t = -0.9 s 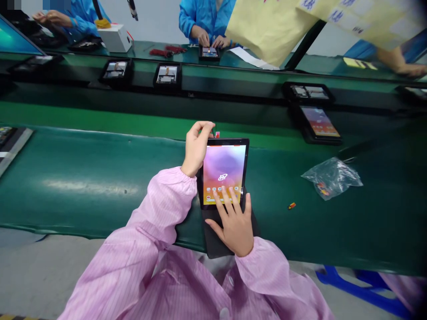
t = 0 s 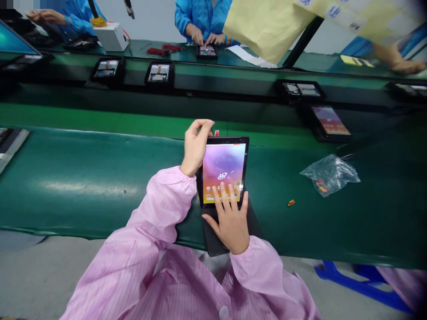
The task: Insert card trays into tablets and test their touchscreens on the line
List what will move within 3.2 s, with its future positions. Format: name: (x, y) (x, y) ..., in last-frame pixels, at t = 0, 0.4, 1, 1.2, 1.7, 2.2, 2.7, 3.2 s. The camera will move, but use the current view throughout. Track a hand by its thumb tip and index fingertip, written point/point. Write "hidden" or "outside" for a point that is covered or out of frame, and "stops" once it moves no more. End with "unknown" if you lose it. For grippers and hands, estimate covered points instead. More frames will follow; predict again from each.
tablet with lit colorful screen: (224, 172) (224, 173) (224, 172) (225, 172) (224, 172) (224, 171) (224, 172) (230, 187)
small card tray with red and yellow tab: (217, 133) (217, 133) (217, 133) (217, 134) (217, 133) (217, 133) (217, 133) (229, 153)
left hand: (211, 121)/(213, 125) (211, 122)/(213, 125) (212, 121)/(213, 126) (212, 121)/(213, 125) (211, 120)/(214, 125) (211, 121)/(213, 125) (211, 121)/(213, 125) (224, 138)/(225, 144)

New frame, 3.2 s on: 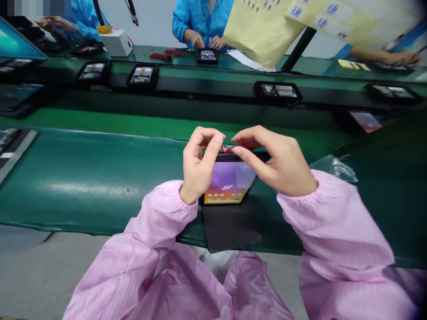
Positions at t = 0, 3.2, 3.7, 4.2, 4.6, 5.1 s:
tablet with lit colorful screen: (229, 180) hidden hidden (279, 122) stops
black tablet with dark screen: hidden (46, 97) (92, 118) (148, 145) (222, 190) (224, 189)
small card tray with red and yellow tab: (228, 149) hidden hidden hidden (239, 185) (239, 179)
dark gray foam pad: hidden (62, 101) (90, 128) (132, 170) (201, 211) (201, 211)
left hand: (223, 135)/(224, 141) (46, 109)/(45, 116) unknown

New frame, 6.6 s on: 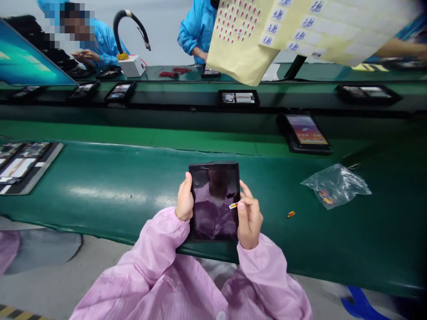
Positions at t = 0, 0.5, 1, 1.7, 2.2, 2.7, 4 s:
black tablet with dark screen: (214, 202) (216, 208) (212, 212) (208, 208) (205, 209) (204, 222) (190, 252)
small card tray with red and yellow tab: (234, 205) (238, 225) (241, 228) (236, 224) (235, 228) (251, 205) (243, 209)
left hand: (188, 171)/(200, 171) (179, 177)/(191, 179) (173, 182)/(185, 180) (165, 184)/(177, 180) (160, 186)/(172, 178) (187, 181)/(196, 192) (182, 194)/(203, 212)
right hand: (241, 204)/(237, 206) (246, 224)/(241, 223) (250, 226)/(246, 225) (244, 222)/(239, 220) (243, 224)/(237, 224) (258, 205)/(254, 206) (249, 207)/(247, 209)

